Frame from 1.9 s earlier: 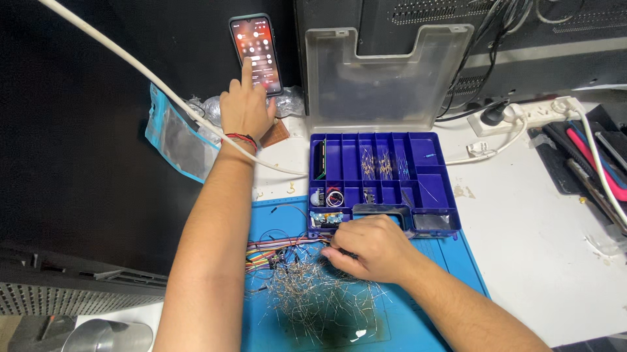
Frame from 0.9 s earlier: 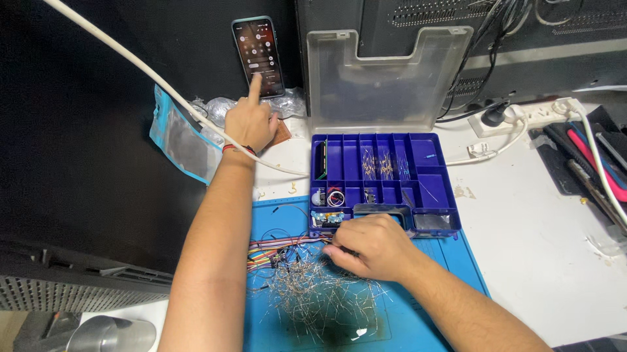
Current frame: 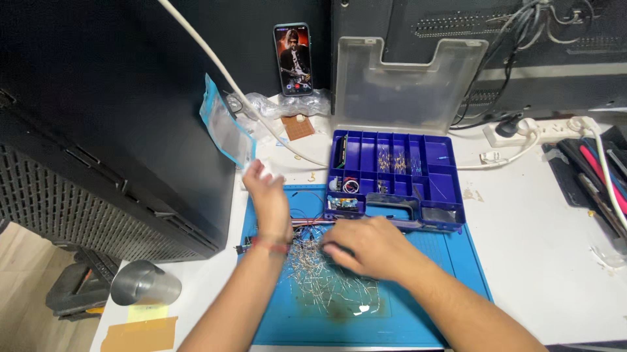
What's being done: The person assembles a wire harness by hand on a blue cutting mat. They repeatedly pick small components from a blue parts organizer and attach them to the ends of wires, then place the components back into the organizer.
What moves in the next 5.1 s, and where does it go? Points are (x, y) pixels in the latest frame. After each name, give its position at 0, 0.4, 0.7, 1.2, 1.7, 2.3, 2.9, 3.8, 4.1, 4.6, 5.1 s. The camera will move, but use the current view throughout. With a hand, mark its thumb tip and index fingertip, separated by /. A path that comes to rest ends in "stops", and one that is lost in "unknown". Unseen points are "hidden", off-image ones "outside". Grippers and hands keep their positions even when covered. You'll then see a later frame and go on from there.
small resistor with wire leads: hidden hidden hidden (334, 243) (335, 248) (335, 246) (400, 160) hidden hidden hidden hidden
left hand: (280, 181)/(254, 163) (310, 222)/(313, 210) (314, 236)/(319, 226) (335, 251)/(331, 239) (329, 249)/(334, 247) (331, 249)/(336, 247) (314, 228)/(317, 226) (290, 219)/(301, 216) (299, 224)/(308, 224) (326, 245)/(328, 233) (324, 238)/(328, 231)
right hand: (325, 246)/(328, 245) (338, 251)/(339, 253) (338, 250)/(335, 249) (341, 244)/(336, 241) (339, 248)/(339, 246) (338, 245)/(338, 243) (405, 171)/(405, 166) (313, 288)/(307, 257) (315, 282)/(318, 267) (333, 246)/(330, 243) (341, 235)/(338, 221)

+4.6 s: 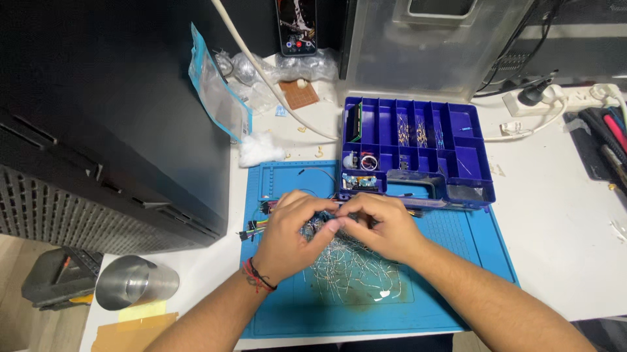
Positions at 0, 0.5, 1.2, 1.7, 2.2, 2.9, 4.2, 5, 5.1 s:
small resistor with wire leads: (336, 216) (341, 209) (341, 208) (341, 213) (338, 212) (343, 219) (346, 220) (368, 195) hidden
left hand: (336, 221)/(338, 208) (333, 214)/(338, 207) (327, 209)/(337, 208) (333, 214)/(337, 211) (329, 214)/(332, 216) (333, 216)/(342, 215) (339, 219)/(344, 216) (329, 210)/(335, 207) (328, 208)/(333, 205)
right hand: (342, 222)/(339, 219) (350, 210)/(348, 196) (348, 212)/(355, 204) (344, 219)/(356, 217) (347, 207)/(344, 207) (345, 212)/(345, 216) (345, 217)/(352, 219) (377, 184)/(379, 191) (398, 162)/(404, 166)

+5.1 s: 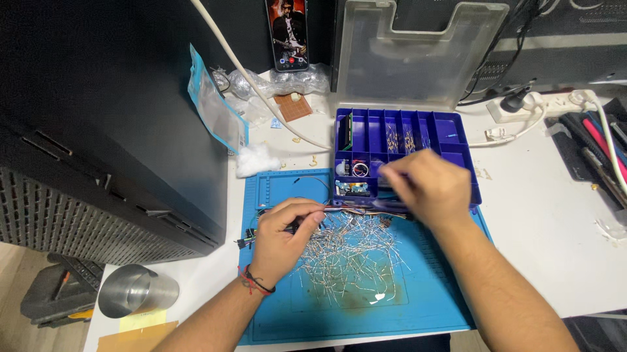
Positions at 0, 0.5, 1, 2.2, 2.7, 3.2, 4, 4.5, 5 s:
small resistor with wire leads: hidden hidden hidden hidden (330, 219) (332, 218) (334, 223) (334, 231) (337, 240)
left hand: (320, 213)/(325, 210) (325, 218)/(330, 215) (318, 213)/(326, 216) (304, 205)/(313, 212) (325, 218)/(330, 211) (326, 219)/(331, 215) (327, 221)/(330, 220) (328, 227)/(329, 227) (334, 237)/(334, 238)
right hand: (385, 167)/(391, 171) (419, 135)/(434, 124) (385, 176)/(404, 148) (317, 245)/(313, 245) (334, 222)/(332, 216) (340, 219)/(338, 209) (337, 221)/(341, 223) (334, 234)/(337, 226) (338, 237)/(343, 238)

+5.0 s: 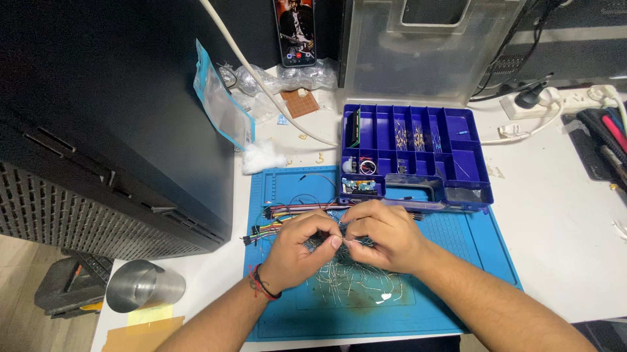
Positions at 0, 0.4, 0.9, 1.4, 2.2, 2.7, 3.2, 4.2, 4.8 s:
small resistor with wire leads: (343, 239) (341, 233) (342, 241) (342, 239) (341, 232) (343, 229) (338, 225) (343, 226) (341, 220)
left hand: (340, 236)/(340, 237) (332, 229)/(331, 234) (342, 238)/(339, 240) (339, 236)/(338, 239) (333, 229)/(331, 233) (338, 231)/(332, 228) (334, 226)/(327, 230) (340, 226)/(339, 226) (335, 219)/(338, 216)
right hand: (344, 236)/(349, 237) (352, 237)/(358, 238) (344, 239)/(349, 240) (344, 238)/(349, 241) (346, 233)/(350, 235) (347, 227)/(353, 229) (342, 226)/(342, 219) (349, 219)/(345, 222) (354, 218)/(353, 210)

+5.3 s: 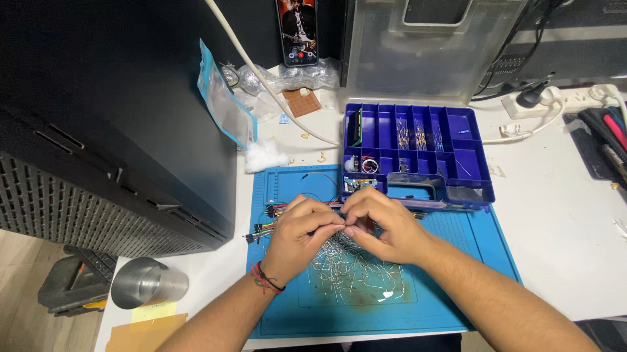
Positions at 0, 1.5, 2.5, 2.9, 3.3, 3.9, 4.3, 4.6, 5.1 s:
small resistor with wire leads: (346, 226) (348, 227) (348, 228) (349, 227) (348, 214) (426, 124) hidden hidden hidden
left hand: (341, 222)/(343, 220) (345, 226)/(348, 225) (344, 228)/(342, 228) (344, 227)/(344, 225) (336, 216)/(339, 214) (331, 213)/(335, 209) (324, 220)/(334, 210) (331, 249)/(341, 224) (317, 243)/(319, 231)
right hand: (347, 228)/(350, 225) (349, 226)/(350, 225) (351, 225)/(353, 225) (351, 224)/(355, 225) (357, 208)/(360, 209) (431, 139)/(434, 133) (423, 138)/(429, 123) (378, 185)/(375, 177) (334, 245)/(337, 239)

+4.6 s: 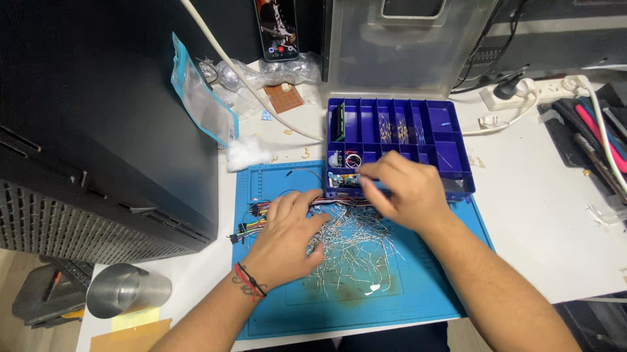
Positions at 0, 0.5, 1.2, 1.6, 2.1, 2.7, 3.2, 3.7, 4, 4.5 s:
small resistor with wire leads: hidden hidden hidden (316, 210) (323, 202) (328, 203) (326, 210) (332, 220) (319, 211) (324, 211)
left hand: (317, 246)/(327, 220) (303, 240)/(305, 228) (305, 228)/(300, 230) (303, 224)/(311, 207) (313, 211)/(316, 207) (317, 211)/(320, 207) (322, 220)/(323, 214) (329, 228)/(337, 218) (313, 208)/(323, 196) (320, 215)/(330, 209)
right hand: (362, 179)/(358, 171) (320, 242)/(323, 235) (320, 231)/(326, 230) (326, 212)/(322, 211) (338, 202)/(332, 205) (349, 192)/(344, 186) (339, 202)/(336, 198) (329, 219)/(329, 218) (326, 214)/(323, 215) (329, 209)/(323, 210)

